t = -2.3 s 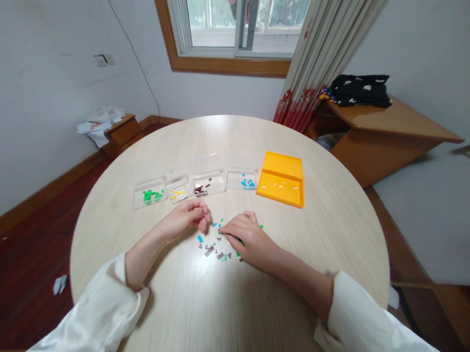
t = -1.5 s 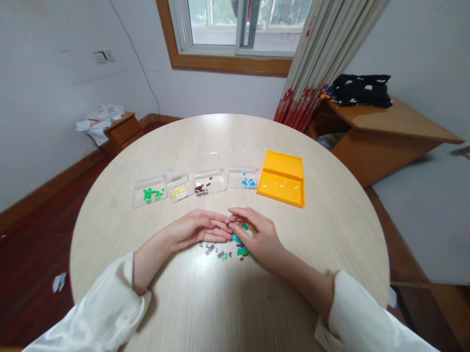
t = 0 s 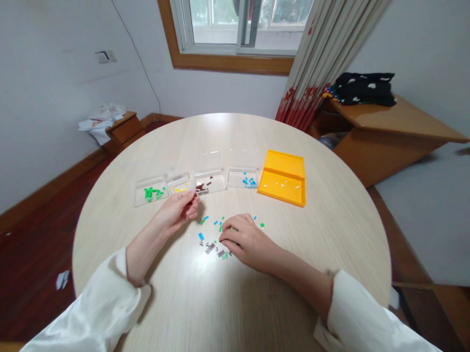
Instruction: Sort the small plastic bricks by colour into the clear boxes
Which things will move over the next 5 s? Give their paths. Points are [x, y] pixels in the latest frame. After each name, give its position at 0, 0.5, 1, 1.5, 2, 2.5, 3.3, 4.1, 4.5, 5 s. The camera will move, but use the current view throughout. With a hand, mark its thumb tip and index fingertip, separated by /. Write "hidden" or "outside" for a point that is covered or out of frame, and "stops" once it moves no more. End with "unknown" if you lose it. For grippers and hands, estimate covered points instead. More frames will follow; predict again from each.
small brown brick: hidden hidden hidden hidden hidden hidden hidden [221, 233] [227, 220] [229, 222]
left hand: [201, 189]/[195, 202] [200, 189]/[195, 198] [190, 186]/[194, 179] [185, 195]/[191, 176] [180, 184]/[180, 190] [200, 176]/[193, 176] [196, 201]/[198, 204] [202, 183]/[205, 171] [221, 218]/[227, 215] [226, 224]/[229, 224]
right hand: [222, 241]/[221, 244] [221, 241]/[221, 245] [221, 242]/[221, 246] [221, 242]/[221, 246] [220, 243]/[221, 247] [221, 243]/[220, 247] [221, 243]/[221, 247] [224, 233]/[222, 238] [230, 220]/[228, 224] [229, 219]/[228, 228]

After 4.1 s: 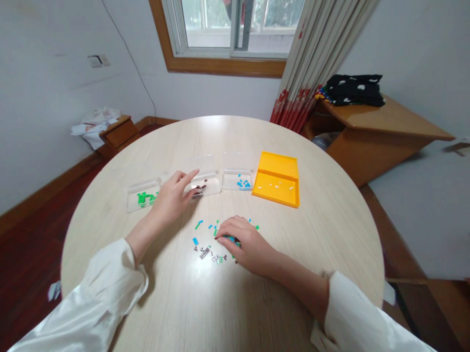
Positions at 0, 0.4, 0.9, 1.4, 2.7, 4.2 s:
small brown brick: [216, 238] [222, 224] [223, 226] [194, 190] hidden hidden
left hand: [196, 187]/[199, 174] [214, 222]/[221, 219] [219, 228]/[223, 228] [194, 190]/[191, 195] [195, 188]/[193, 193] [193, 195]/[193, 195]
right hand: [218, 237]/[217, 242] [225, 224]/[222, 228] [223, 223]/[223, 231] [215, 250]/[215, 253] [216, 249]/[215, 253] [239, 240]/[240, 244]

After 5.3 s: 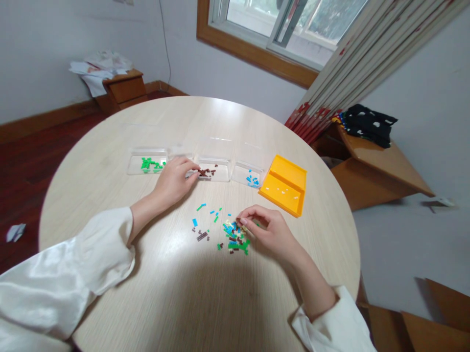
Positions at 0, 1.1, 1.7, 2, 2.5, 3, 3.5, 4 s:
clear plastic box of brown bricks: [213, 170] [217, 188] [225, 195] stops
small brown brick: [238, 222] [247, 204] [244, 200] hidden hidden hidden hidden hidden
small brown brick: hidden hidden hidden hidden [235, 229] [237, 220] [240, 211] [243, 204]
left hand: [198, 172]/[200, 171] [204, 194]/[200, 200] [209, 201]/[206, 206] [210, 200]/[207, 206] [211, 201]/[207, 206] [229, 220]/[226, 222] [230, 229]/[230, 232] [230, 228]/[229, 233]
right hand: [239, 220]/[239, 223] [245, 208]/[245, 207] [248, 204]/[245, 197] [245, 222]/[240, 225] [237, 230]/[235, 233] [237, 225]/[235, 230] [243, 212]/[240, 217] [245, 208]/[239, 205]

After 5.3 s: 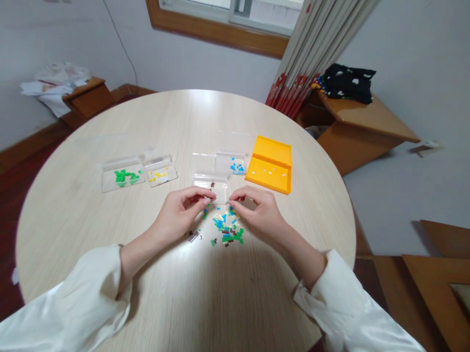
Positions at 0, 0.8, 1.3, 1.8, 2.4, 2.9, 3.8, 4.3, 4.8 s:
small brown brick: [228, 202] [220, 193] hidden hidden hidden hidden hidden hidden hidden
narrow brown brick: [225, 232] [225, 232] [225, 232] [223, 232] [222, 231] [222, 219] [215, 205] hidden hidden
left hand: [211, 200]/[215, 200] [198, 187]/[199, 188] [197, 187]/[197, 189] [198, 188]/[197, 191] [198, 188]/[198, 191] [200, 191]/[200, 194] [214, 206]/[214, 205] [201, 194]/[199, 182] [202, 193]/[202, 183]
right hand: [231, 201]/[229, 204] [231, 196]/[224, 188] [233, 215]/[226, 224] [232, 232]/[220, 238] [229, 234]/[219, 237] [224, 219]/[224, 222] [224, 216]/[226, 219] [233, 235]/[233, 234] [235, 228]/[231, 235]

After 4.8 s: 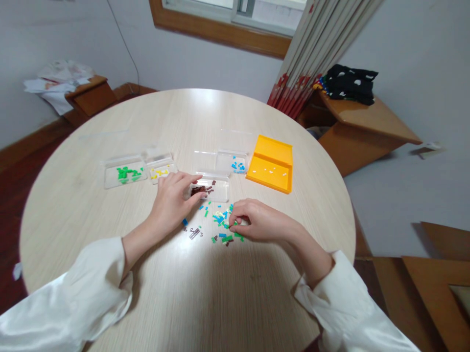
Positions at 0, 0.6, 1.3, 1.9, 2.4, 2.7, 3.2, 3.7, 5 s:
small brown brick: [230, 227] [221, 212] [207, 192] hidden hidden hidden hidden hidden hidden
small brown brick: hidden hidden hidden [235, 230] [228, 206] [219, 207] [220, 208] [204, 188] hidden
small brown brick: hidden hidden hidden hidden hidden hidden hidden [222, 229] [225, 200]
left hand: [203, 191]/[203, 181] [222, 214]/[220, 214] [206, 193]/[205, 196] [201, 190]/[199, 192] [214, 203]/[214, 197] [221, 212]/[218, 208] [220, 212]/[221, 209] [204, 190]/[205, 190] [212, 203]/[216, 201]
right hand: [235, 227]/[231, 233] [219, 216]/[223, 219] [240, 227]/[235, 234] [244, 229]/[235, 236] [228, 208]/[227, 211] [219, 209]/[219, 212] [219, 209]/[216, 213] [221, 229]/[221, 232] [224, 202]/[223, 202]

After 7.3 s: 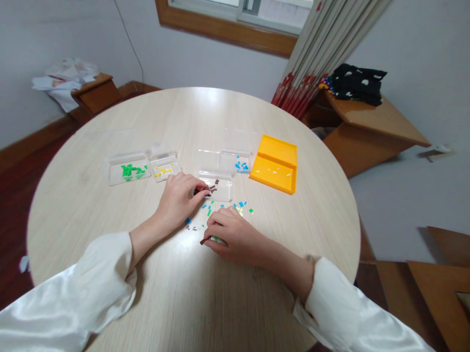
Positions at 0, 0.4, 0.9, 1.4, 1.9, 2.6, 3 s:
long flat brown brick: [203, 241] [205, 230] [229, 191] stops
left hand: [207, 189]/[205, 190] [204, 187]/[205, 185] [207, 194]/[213, 195] [206, 193]/[211, 195] [199, 204]/[193, 209] [190, 218]/[187, 224] [182, 223]/[180, 225]
right hand: [203, 242]/[205, 241] [206, 232]/[208, 235] [234, 195]/[226, 195] [233, 196]/[224, 188] [214, 230]/[211, 234] [210, 228]/[211, 235] [206, 235]/[207, 243]

